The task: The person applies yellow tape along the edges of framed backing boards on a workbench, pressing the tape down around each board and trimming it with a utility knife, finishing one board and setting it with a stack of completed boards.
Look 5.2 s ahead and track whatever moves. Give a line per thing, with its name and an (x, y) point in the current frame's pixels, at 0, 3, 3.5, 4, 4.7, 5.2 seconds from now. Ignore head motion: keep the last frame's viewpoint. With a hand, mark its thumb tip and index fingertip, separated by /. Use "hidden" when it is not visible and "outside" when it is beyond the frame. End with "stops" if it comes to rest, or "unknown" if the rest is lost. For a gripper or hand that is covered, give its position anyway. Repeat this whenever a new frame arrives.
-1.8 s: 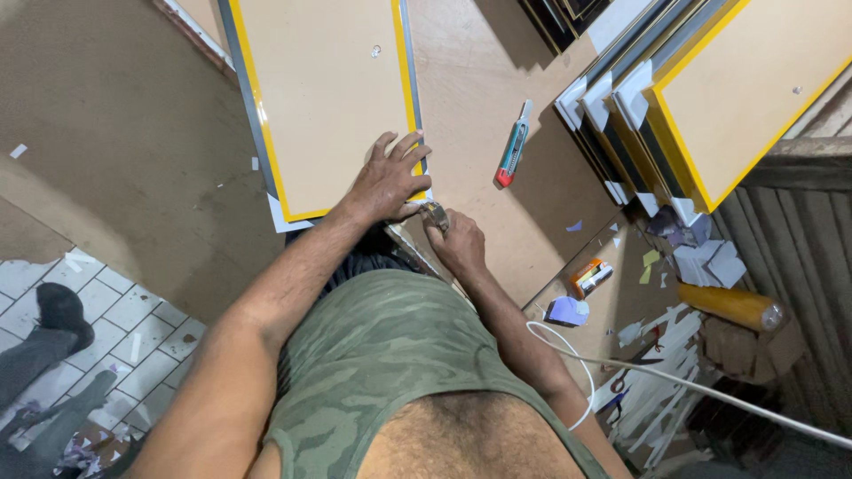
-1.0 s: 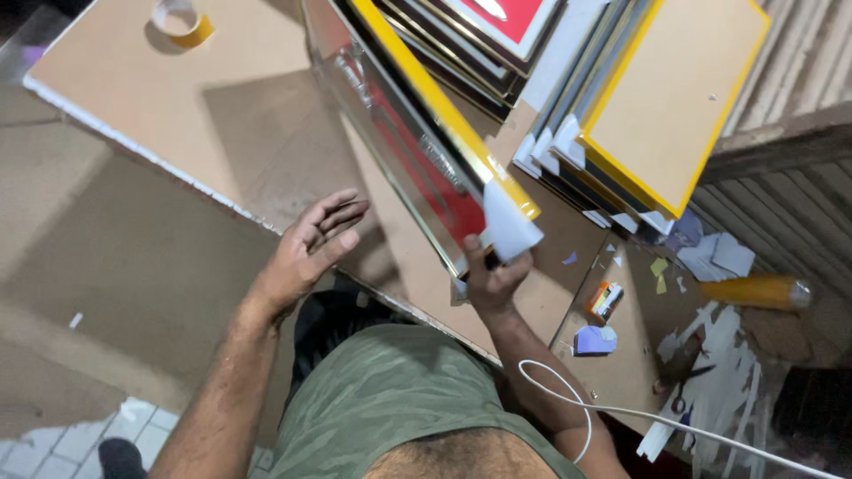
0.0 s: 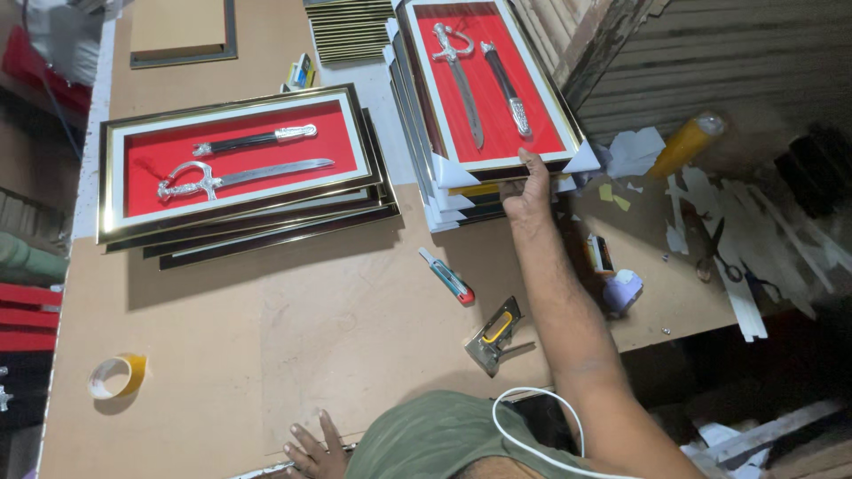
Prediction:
framed sword display with white corner protectors: (482, 82) (475, 102) stops
yellow tape roll: (117, 378) (117, 378) (117, 378) (117, 378) (136, 368) (156, 395)
right hand: (523, 136)/(523, 130) (713, 264)/(734, 247) (666, 269)/(682, 247) (548, 300)/(546, 292) (409, 289)/(405, 279) (354, 137)/(377, 131)

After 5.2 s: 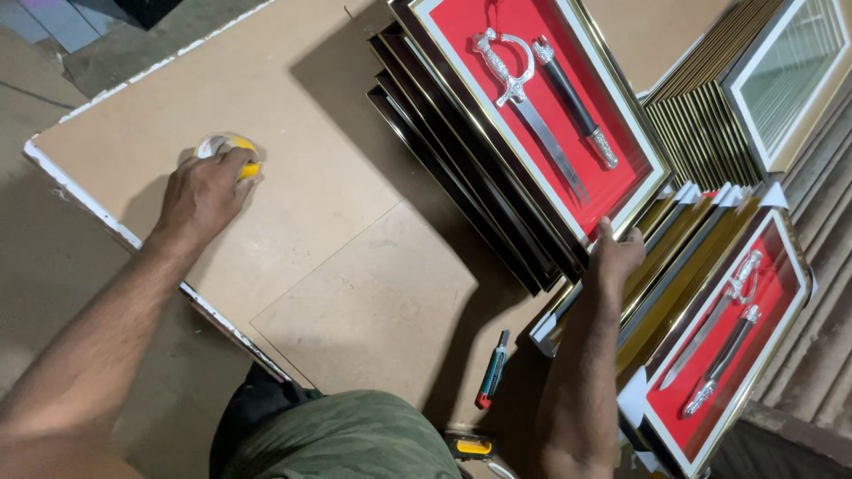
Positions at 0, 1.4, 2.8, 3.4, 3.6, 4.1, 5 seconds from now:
framed sword display with tan backing board: (539, 106) (306, 341) (305, 363) stops
yellow tape roll: (230, 157) outside (369, 473) (309, 468) (308, 466) (316, 461) (305, 471)
left hand: (256, 179)/(251, 157) outside outside/(366, 464) outside/(326, 457) (327, 474)/(326, 448) (337, 461)/(326, 450) (331, 453)/(324, 443)
right hand: (606, 217)/(618, 232) (399, 425)/(366, 426) (389, 468)/(392, 462) (436, 378)/(438, 368) (437, 373)/(439, 367) (441, 367)/(444, 361) (439, 364)/(443, 357)

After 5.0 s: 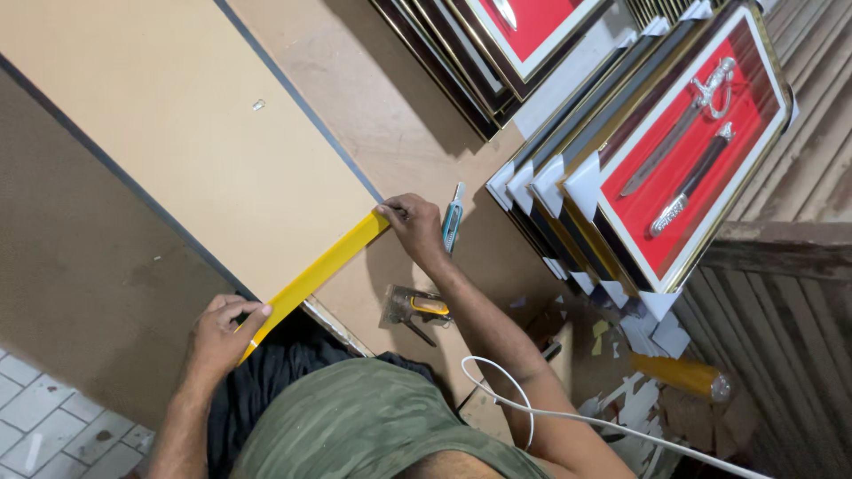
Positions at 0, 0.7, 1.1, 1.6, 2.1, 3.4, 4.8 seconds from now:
yellow tape roll: (244, 341) (243, 341) (240, 338) (243, 332) (244, 335) (244, 311) (223, 265)
teal and red utility knife: (453, 220) (453, 220) (453, 220) (451, 212) (364, 232) (305, 291) (299, 189)
left hand: (265, 311)/(260, 305) (261, 309)/(258, 310) (260, 305)/(257, 300) (264, 302)/(260, 300) (266, 299)/(262, 298) (249, 299)/(249, 296) (271, 301)/(250, 272)
right hand: (380, 209)/(385, 203) (377, 210)/(387, 198) (287, 352)/(263, 295) (431, 232)/(452, 212) (364, 253)/(364, 239) (300, 316)/(301, 282) (290, 282)/(263, 269)

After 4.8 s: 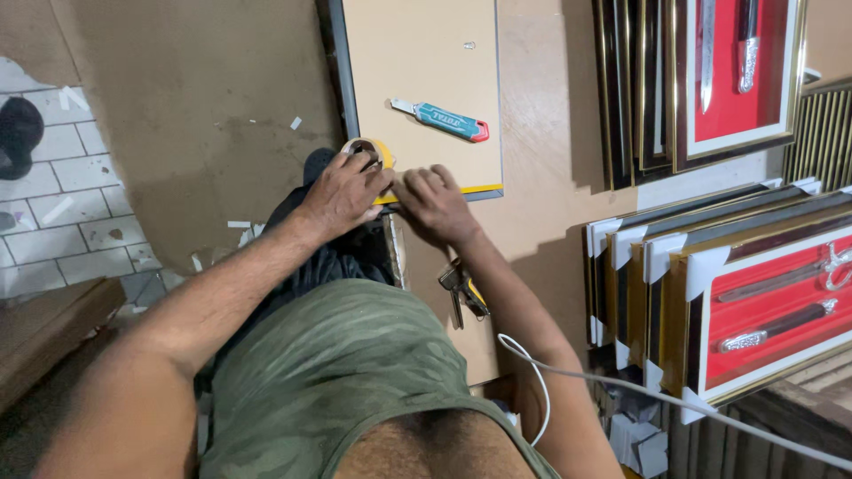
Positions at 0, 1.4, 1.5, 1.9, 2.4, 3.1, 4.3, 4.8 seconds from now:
framed sword display with tan backing board: (419, 80) (446, 53) (456, 47) (440, 56) stops
yellow tape roll: (369, 157) (403, 199) (414, 200) (436, 151) outside outside outside outside
left hand: (379, 210)/(388, 176) (413, 219)/(418, 189) (418, 218)/(429, 189) (431, 171)/(458, 144) (338, 20)/(351, 16) outside outside outside
right hand: (403, 205)/(395, 180) (431, 228)/(458, 203) (432, 220)/(461, 197) (437, 154)/(460, 151) (385, 257)/(385, 259) (395, 232)/(400, 237) (352, 201)/(406, 226) (345, 140)/(395, 158)

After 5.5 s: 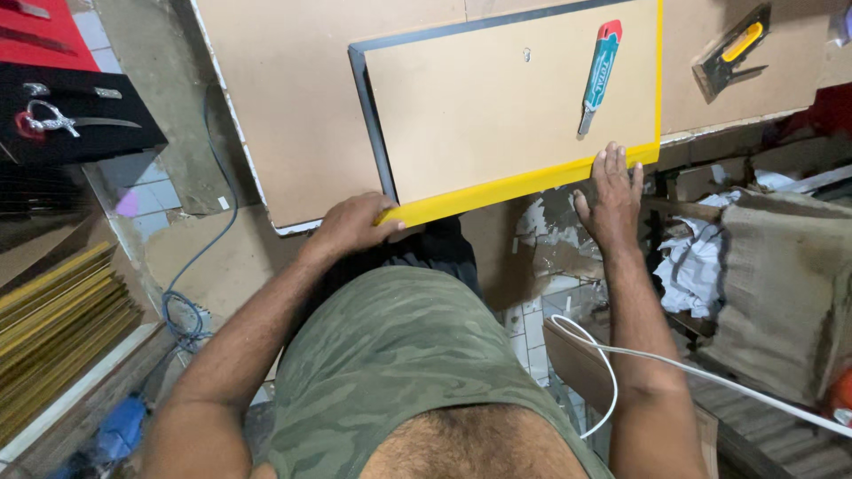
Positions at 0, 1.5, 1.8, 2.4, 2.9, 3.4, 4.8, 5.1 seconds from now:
yellow tape roll: (382, 220) (387, 215) (386, 213) (387, 213) (378, 219) (377, 217) (386, 175) (393, 183)
teal and red utility knife: (600, 76) (600, 76) (600, 76) (545, 84) (421, 192) (423, 207) (459, 72) (459, 72)
left hand: (405, 224)/(398, 209) (408, 202)/(398, 207) (405, 205)/(393, 209) (409, 198)/(398, 191) (406, 201)/(400, 194) (399, 204)/(398, 197) (440, 205)/(416, 157) (438, 205)/(425, 160)
right hand: (573, 192)/(599, 141) (411, 236)/(407, 204) (589, 177)/(634, 133) (570, 93)/(565, 66) (416, 223)/(414, 178) (419, 236)/(407, 195) (448, 209)/(425, 188) (548, 184)/(536, 164)

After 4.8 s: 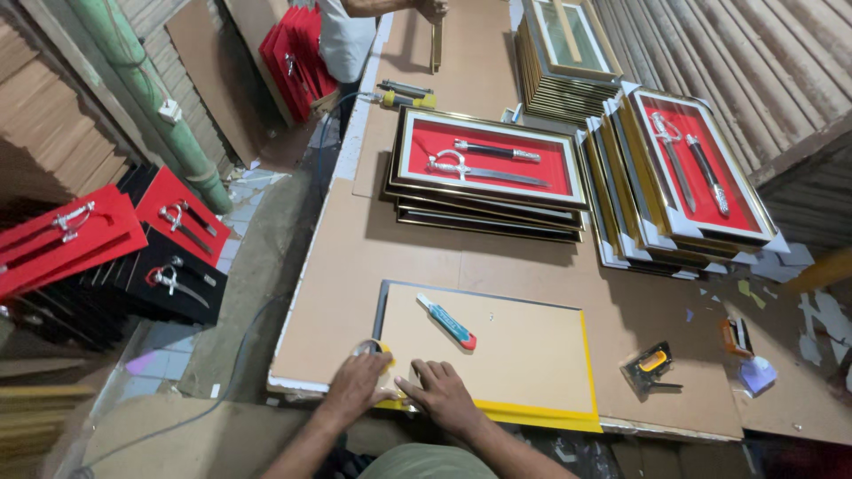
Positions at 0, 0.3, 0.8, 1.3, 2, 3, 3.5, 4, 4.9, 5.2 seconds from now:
framed sword display with tan backing board: (482, 354) (482, 352) (468, 357) (470, 361) (466, 366) (449, 314) stops
yellow tape roll: (371, 357) (374, 364) (375, 370) (374, 371) (372, 368) (245, 426) (297, 415) (328, 404) (357, 379) (376, 382)
left hand: (401, 396)/(396, 350) (400, 398)/(401, 355) (398, 406)/(401, 370) (402, 406)/(401, 370) (379, 378)/(394, 364) (251, 400)/(215, 404) (306, 384)/(279, 375) (346, 378)/(329, 362) (367, 375)/(353, 365) (384, 377)/(371, 367)
right hand: (406, 402)/(394, 376) (489, 416)/(478, 390) (526, 419)/(514, 404) (473, 410)/(457, 398) (516, 422)/(502, 397) (359, 394)/(362, 384) (358, 388)/(365, 385) (363, 402)/(368, 388) (364, 372)/(363, 363) (387, 371)/(390, 367)

